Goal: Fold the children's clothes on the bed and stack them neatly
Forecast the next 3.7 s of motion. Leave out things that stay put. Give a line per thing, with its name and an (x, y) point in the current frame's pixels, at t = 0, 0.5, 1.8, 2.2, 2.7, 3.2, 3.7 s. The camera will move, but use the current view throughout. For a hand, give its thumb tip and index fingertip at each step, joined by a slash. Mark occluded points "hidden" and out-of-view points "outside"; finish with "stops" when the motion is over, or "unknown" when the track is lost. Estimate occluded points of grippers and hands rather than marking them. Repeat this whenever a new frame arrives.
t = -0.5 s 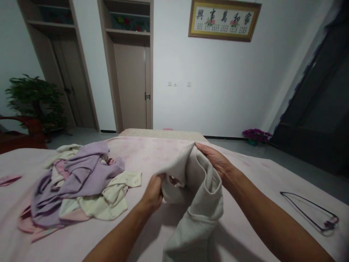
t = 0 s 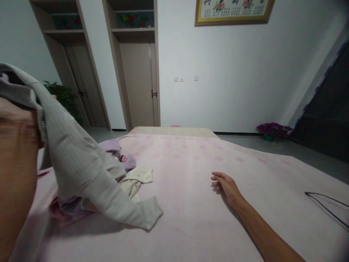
light grey ribbed garment: (146, 190) (99, 186) (88, 183) (88, 183) (88, 183) (85, 186) hidden
right hand: (215, 178)/(213, 175) (212, 183)/(208, 181) stops

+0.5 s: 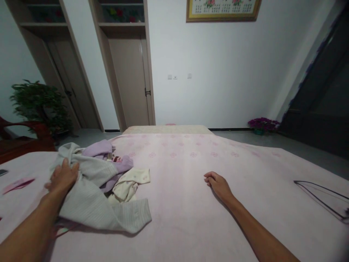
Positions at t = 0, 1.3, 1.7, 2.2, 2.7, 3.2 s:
light grey ribbed garment: (93, 191) (79, 189) (79, 189) (79, 189) (77, 193) hidden
left hand: (79, 161)/(74, 160) (144, 192)/(151, 185) (146, 191)/(151, 184) (140, 185)/(143, 179) (113, 176)/(101, 169) unknown

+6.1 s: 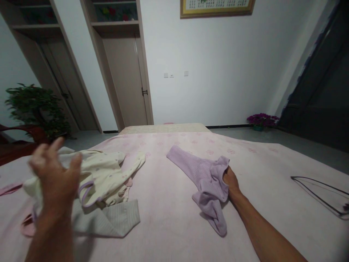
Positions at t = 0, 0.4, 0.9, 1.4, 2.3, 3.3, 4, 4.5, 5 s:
cream patterned top with purple collar: (98, 180) (93, 179) (70, 180) (68, 180) (76, 173) stops
lilac long-sleeved shirt: (207, 182) (207, 182) (207, 181) (206, 182) (185, 164) (170, 168) (186, 174) (184, 190) (184, 189)
light grey ribbed garment: (104, 220) (86, 216) (61, 223) (50, 231) (70, 224) (70, 224) (70, 224) (70, 224) hidden
pink garment: (28, 226) (28, 226) (30, 240) (61, 215) (86, 196) stops
right hand: (217, 168)/(218, 165) (218, 169)/(217, 164) (219, 170)/(218, 164) (218, 169)/(218, 165) (215, 166)/(219, 168) (208, 170)/(206, 172) (215, 119)/(215, 123) (219, 163)/(222, 164) (234, 145)/(230, 142)

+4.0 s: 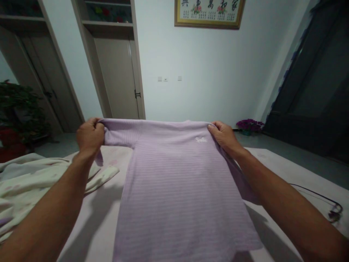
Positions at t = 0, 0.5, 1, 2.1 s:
lilac long-sleeved shirt: (177, 186) (175, 201) stops
left hand: (115, 138)/(115, 139) (156, 178)/(160, 175) (161, 188)/(164, 180) (161, 187)/(164, 180)
right hand: (207, 126)/(208, 129) (212, 170)/(215, 171) (226, 152)/(222, 149) (221, 157)/(222, 159)

